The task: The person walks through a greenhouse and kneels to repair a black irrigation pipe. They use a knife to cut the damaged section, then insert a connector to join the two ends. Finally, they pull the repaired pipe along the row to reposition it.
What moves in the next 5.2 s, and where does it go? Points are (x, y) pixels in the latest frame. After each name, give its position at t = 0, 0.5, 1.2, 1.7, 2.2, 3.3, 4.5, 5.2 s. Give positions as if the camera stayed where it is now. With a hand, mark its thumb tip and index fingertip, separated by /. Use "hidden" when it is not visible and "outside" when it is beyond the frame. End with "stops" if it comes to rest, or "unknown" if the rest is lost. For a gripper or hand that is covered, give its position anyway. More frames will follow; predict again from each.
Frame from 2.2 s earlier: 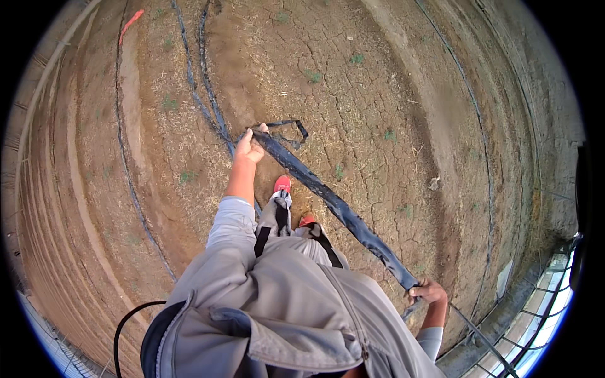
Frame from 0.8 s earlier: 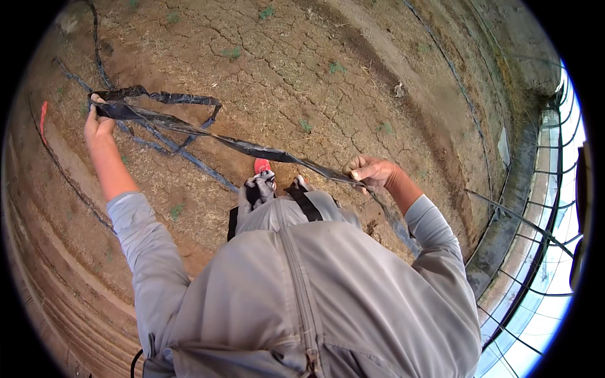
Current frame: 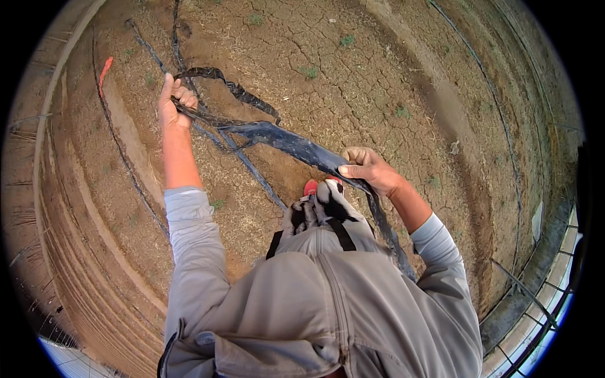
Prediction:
long black flat irrigation hose: (269, 135) (327, 177) (224, 39) (199, 26) (182, 19) outside outside outside
left hand: (167, 76)/(178, 82) (254, 152)/(259, 154) outside (180, 3)/outside (167, 18)/(175, 11) outside outside unknown
right hand: (340, 170)/(349, 171) (423, 223)/(431, 214) (344, 161)/(345, 172) (216, 43)/(221, 55) (186, 25)/(193, 36) outside/(213, 6) outside outside

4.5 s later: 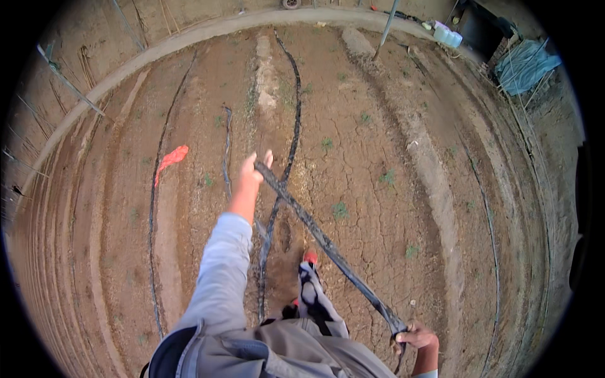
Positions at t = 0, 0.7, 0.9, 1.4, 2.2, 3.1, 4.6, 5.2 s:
long black flat irrigation hose: (323, 241) (315, 137) (304, 139) (288, 104) (270, 59) (282, 22) (284, 6) (283, 5)
left hand: (252, 154)/(261, 156) (272, 53)/(280, 55) (268, 65)/(274, 67) (275, 68)/(282, 70) (232, 35)/(238, 35) (277, 10)/(281, 11) (281, 7)/(284, 7) (277, 1)/(279, 2)
right hand: (397, 338)/(393, 341) (352, 273)/(353, 279) (338, 234)/(342, 243) (303, 136)/(306, 147) (329, 110)/(330, 122) (285, 26)/(284, 31) (288, 2)/(286, 3) (294, 7)/(294, 11)

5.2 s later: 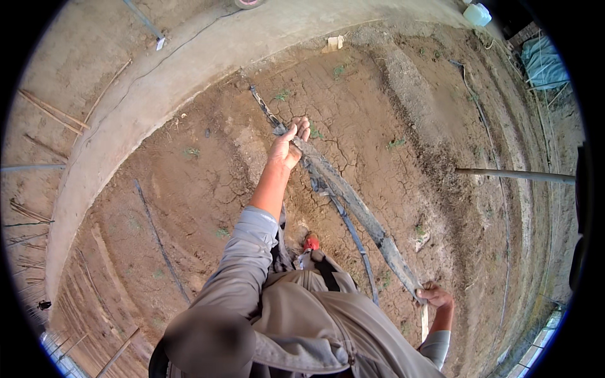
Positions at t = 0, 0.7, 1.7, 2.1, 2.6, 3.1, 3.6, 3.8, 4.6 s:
long black flat irrigation hose: (354, 203) (296, 120) (251, 63) (255, 41) (266, 71) (274, 75) (275, 84) (289, 75) (260, 78)
left hand: (292, 123)/(299, 119) (283, 89)/(287, 86) (248, 33)/(256, 38) (254, 15)/(263, 19) (260, 6)/(266, 8) (245, 35)/(264, 36) (240, 48)/(241, 51) (247, 41)/(246, 42) (243, 32)/(249, 40)
right hand: (418, 293)/(414, 296) (308, 143)/(308, 164) (258, 79)/(262, 96) (261, 64)/(264, 73) (266, 74)/(266, 76) (256, 64)/(256, 67) (260, 69)/(258, 73) (264, 58)/(266, 62) (276, 63)/(273, 72)

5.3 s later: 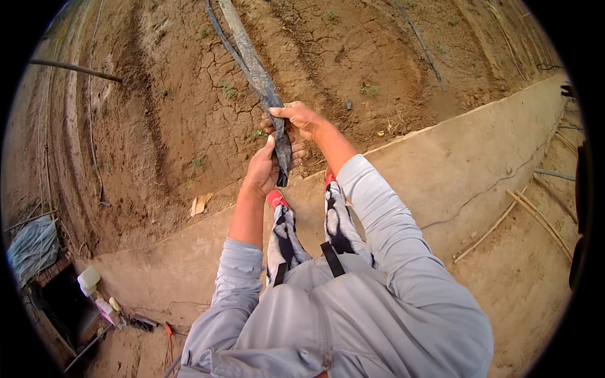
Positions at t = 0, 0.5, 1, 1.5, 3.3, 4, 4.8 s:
long black flat irrigation hose: (255, 71) (259, 74) (258, 75) (268, 91) (284, 122) (274, 102) (286, 118)
short black hose sleeve: (349, 105) (349, 105) (349, 105) (349, 105) (349, 105) (349, 105) (315, 144)
left hand: (277, 137)/(293, 137) (288, 158)/(295, 156) (293, 164)/(295, 163) (302, 162)/(303, 161) (297, 155)/(298, 155) (300, 157)/(300, 158) (306, 140)/(306, 141)
right hand: (272, 109)/(266, 115) (277, 119)/(271, 125) (275, 125)/(272, 133) (286, 134)/(286, 135) (300, 155)/(301, 156) (343, 115)/(346, 116) (312, 151)/(317, 147)

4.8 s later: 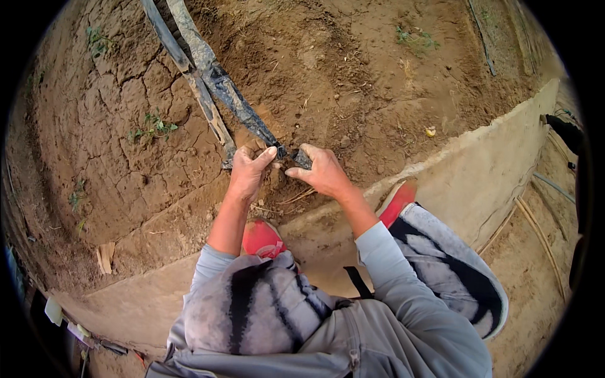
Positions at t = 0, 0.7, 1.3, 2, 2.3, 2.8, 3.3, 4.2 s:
long black flat irrigation hose: (217, 80) (227, 88) (229, 87) (231, 88) (234, 87) (227, 78) (227, 82) (203, 74)
short black hose sleeve: (302, 159) (295, 169) (289, 164) (283, 158) (279, 156) (273, 148) (268, 149) (252, 163)
left hand: (274, 146)/(274, 145) (272, 158)/(267, 156) (280, 154)/(273, 154) (276, 150)/(273, 141) (268, 139)/(269, 139) (261, 132)/(260, 128) (260, 135)/(257, 132) (240, 143)/(239, 146)
right hand: (290, 172)/(303, 159) (290, 183)/(295, 169) (275, 173)/(284, 168) (264, 168)/(276, 167) (263, 165)/(274, 168) (259, 160)/(269, 164) (253, 159)/(263, 158) (254, 134)/(267, 122)

